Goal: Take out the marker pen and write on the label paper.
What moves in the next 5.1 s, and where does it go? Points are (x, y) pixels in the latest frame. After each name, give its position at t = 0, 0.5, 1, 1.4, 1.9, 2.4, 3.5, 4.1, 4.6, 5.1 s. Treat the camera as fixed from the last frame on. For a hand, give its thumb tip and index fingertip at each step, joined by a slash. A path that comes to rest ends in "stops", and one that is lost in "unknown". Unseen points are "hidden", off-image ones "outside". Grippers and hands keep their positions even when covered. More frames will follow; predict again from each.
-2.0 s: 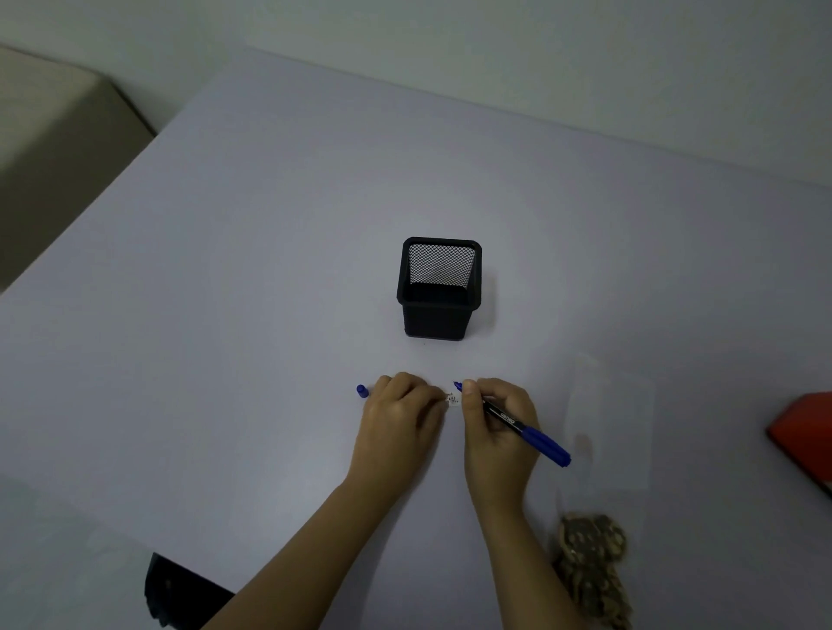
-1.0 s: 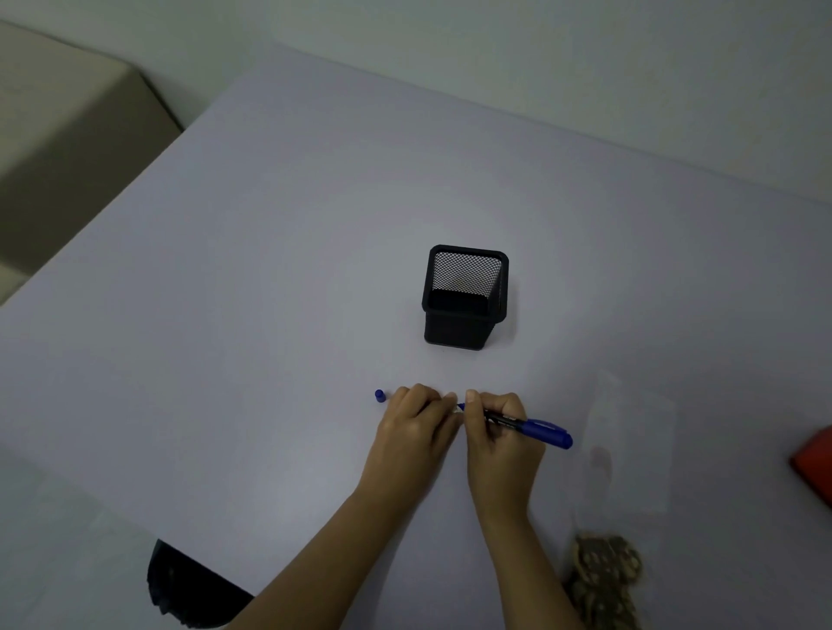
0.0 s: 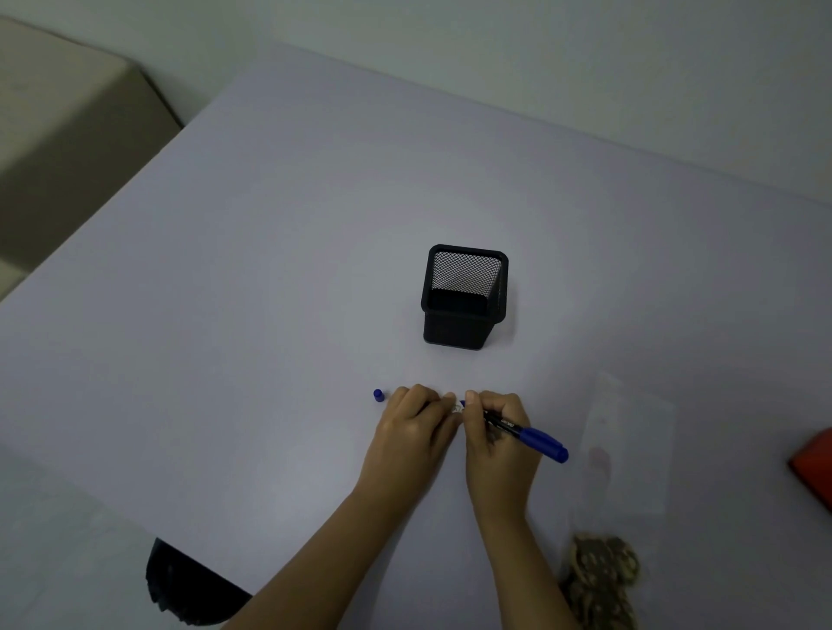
blue and black marker pen: (515, 430) (514, 427) (508, 434) (504, 438) (504, 436) (499, 439) (500, 437) stops

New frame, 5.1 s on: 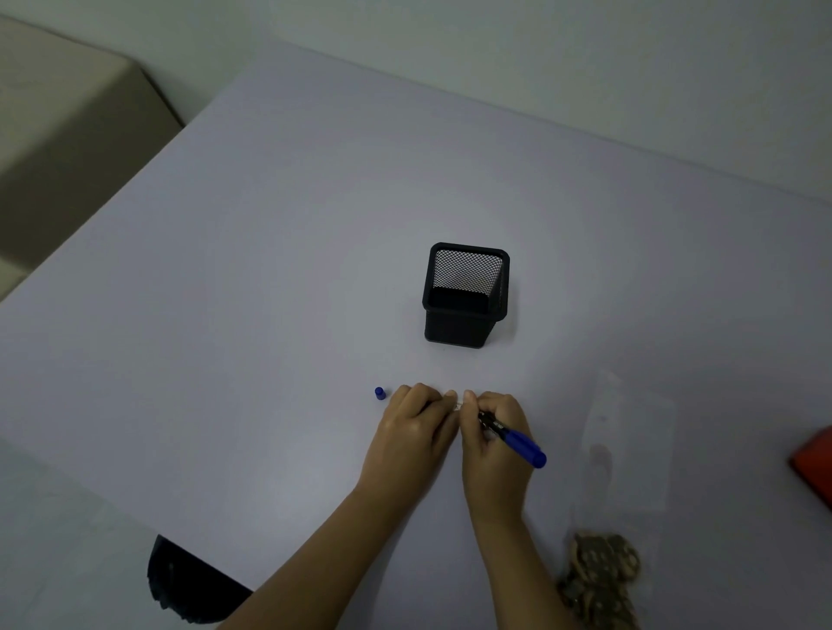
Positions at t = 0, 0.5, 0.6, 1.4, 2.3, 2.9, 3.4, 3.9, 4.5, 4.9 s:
blue and black marker pen: (504, 433) (502, 434) (504, 431) (584, 436) (528, 420) (522, 426) (576, 277) (482, 262) (476, 274) (489, 282)
small blue marker cap: (380, 392) (380, 392) (380, 392) (380, 392) (424, 386) (447, 411) (490, 306) hidden hidden hidden
left hand: (457, 412)/(452, 400) (458, 412)/(452, 400) (457, 412)/(451, 400) (457, 414)/(441, 393) (415, 384)/(429, 372) (430, 404)/(446, 404) (442, 333)/(403, 259) (469, 328)/(442, 244) (470, 327)/(444, 246) (469, 334)/(427, 237)
right hand: (470, 399)/(470, 412) (467, 398)/(468, 414) (467, 395)/(470, 412) (550, 399)/(539, 398) (509, 400)/(494, 395) (481, 411)/(481, 410) (597, 256)/(578, 249) (481, 251)/(486, 246) (477, 252)/(492, 218) (501, 241)/(538, 217)

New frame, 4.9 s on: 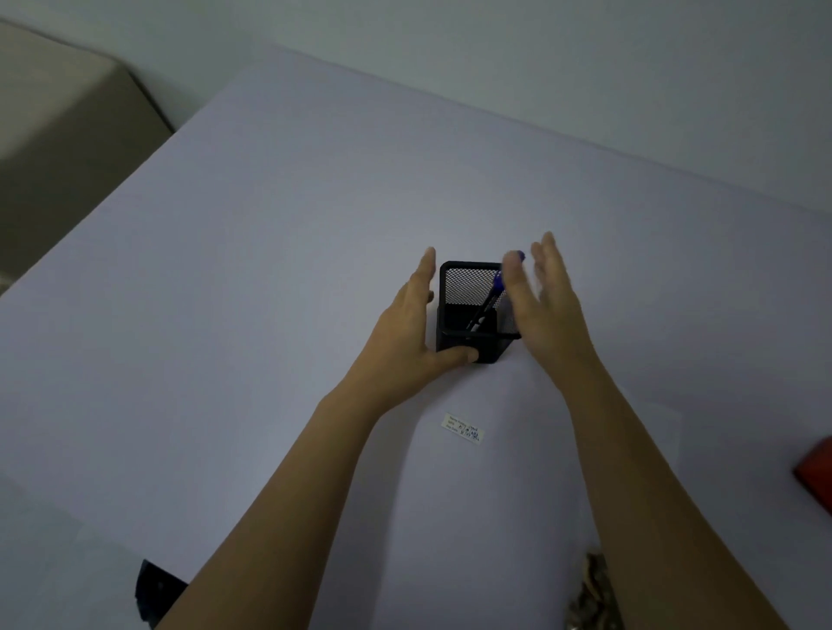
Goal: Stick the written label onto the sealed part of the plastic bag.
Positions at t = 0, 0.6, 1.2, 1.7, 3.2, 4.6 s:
small white written label: (463, 429) (466, 429) (467, 435) (496, 429) (464, 414) (632, 470)
left hand: (476, 349)/(432, 249) (447, 428)/(443, 408) (455, 431)/(459, 419) (473, 426)/(477, 394) (430, 406)/(445, 401) (619, 453)/(616, 429)
right hand: (509, 254)/(544, 229) (472, 441)/(481, 408) (477, 441)/(480, 435) (503, 438)/(508, 423) (468, 447)/(474, 406) (655, 474)/(652, 465)

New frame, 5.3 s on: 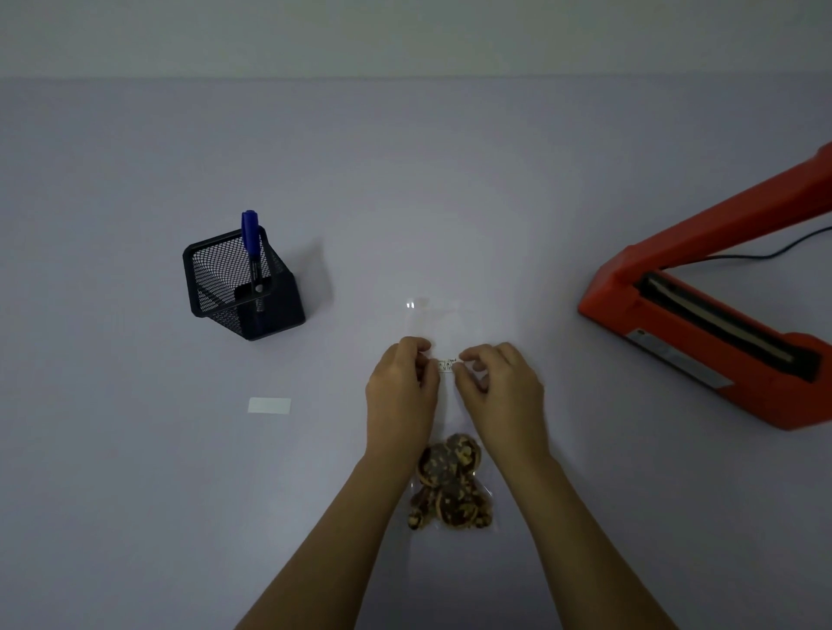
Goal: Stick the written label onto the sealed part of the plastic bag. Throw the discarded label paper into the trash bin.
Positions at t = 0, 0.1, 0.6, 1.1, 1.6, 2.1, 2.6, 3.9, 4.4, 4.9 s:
small white written label: (446, 364) (446, 365) (443, 365) (446, 365) (446, 365) (446, 365) (446, 365) (435, 315) (444, 135) (436, 110)
clear plastic bag of brown pieces: (449, 446) (449, 446) (449, 446) (449, 446) (449, 446) (449, 446) (449, 446) (434, 391) (443, 189) (437, 155)
left hand: (430, 360)/(427, 344) (431, 360)/(424, 343) (411, 389)/(422, 364) (416, 391)/(432, 356) (415, 391)/(423, 352) (413, 392)/(428, 354) (413, 390)/(423, 352) (409, 404)/(392, 346) (419, 195)/(403, 158) (417, 159)/(399, 131)
right hand: (458, 362)/(461, 353) (459, 362)/(463, 349) (477, 393)/(466, 363) (478, 394)/(461, 357) (477, 394)/(467, 351) (477, 394)/(462, 354) (476, 393)/(464, 351) (449, 425)/(481, 369) (455, 210)/(480, 172) (448, 168)/(471, 144)

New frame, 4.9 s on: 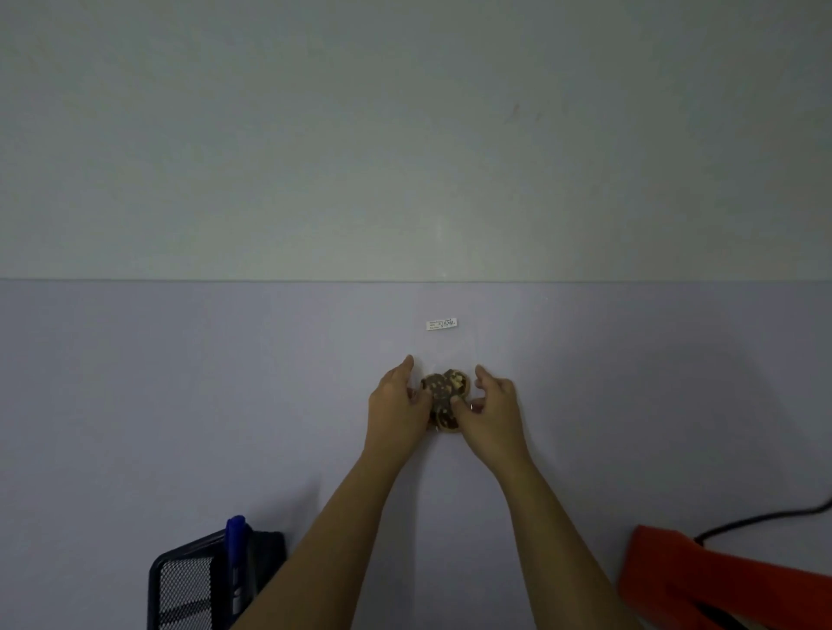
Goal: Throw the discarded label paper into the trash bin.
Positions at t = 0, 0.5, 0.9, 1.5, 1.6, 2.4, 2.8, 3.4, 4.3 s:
blue and black marker pen: (237, 568) (237, 568) (247, 541) (261, 505) (290, 434) (382, 268) (379, 274) stops
black mesh pen holder: (212, 581) (212, 581) (212, 581) (253, 517) (287, 451) (371, 302) stops
left hand: (424, 387)/(405, 352) (412, 381)/(387, 343) (248, 469)/(186, 423) (284, 510)/(205, 470) (306, 447)/(243, 412) (394, 284)/(349, 261) (404, 280)/(350, 242) (274, 576)/(248, 528) outside
right hand: (456, 396)/(478, 362) (456, 390)/(475, 356) (355, 491)/(368, 440) (381, 524)/(398, 458) (390, 514)/(406, 450) (398, 500)/(410, 446) (398, 502)/(410, 447) (355, 609)/(379, 538) outside

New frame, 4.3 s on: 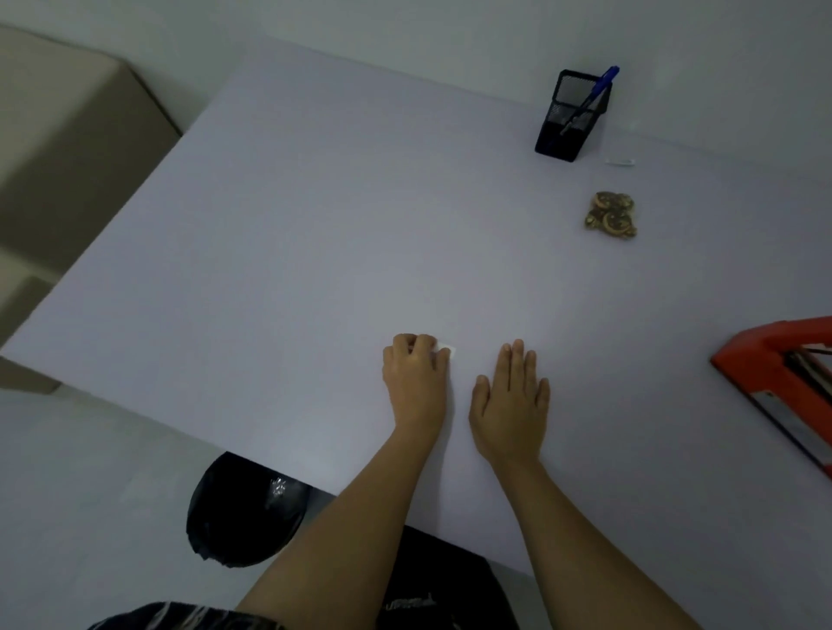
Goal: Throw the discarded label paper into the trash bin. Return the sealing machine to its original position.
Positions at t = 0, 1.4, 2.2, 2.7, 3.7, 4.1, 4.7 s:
white label backing paper: (443, 349) (161, 532) (250, 491) hidden hidden hidden hidden
left hand: (439, 351)/(433, 347) (158, 534)/(162, 529) (247, 494)/(250, 491) (215, 511)/(215, 505) (128, 340)/(147, 317) (679, 291)/(667, 277) outside
right hand: (487, 379)/(511, 349) (227, 496)/(237, 462) (273, 445)/(273, 443) (248, 463)/(258, 433) (253, 303)/(285, 255) outside outside

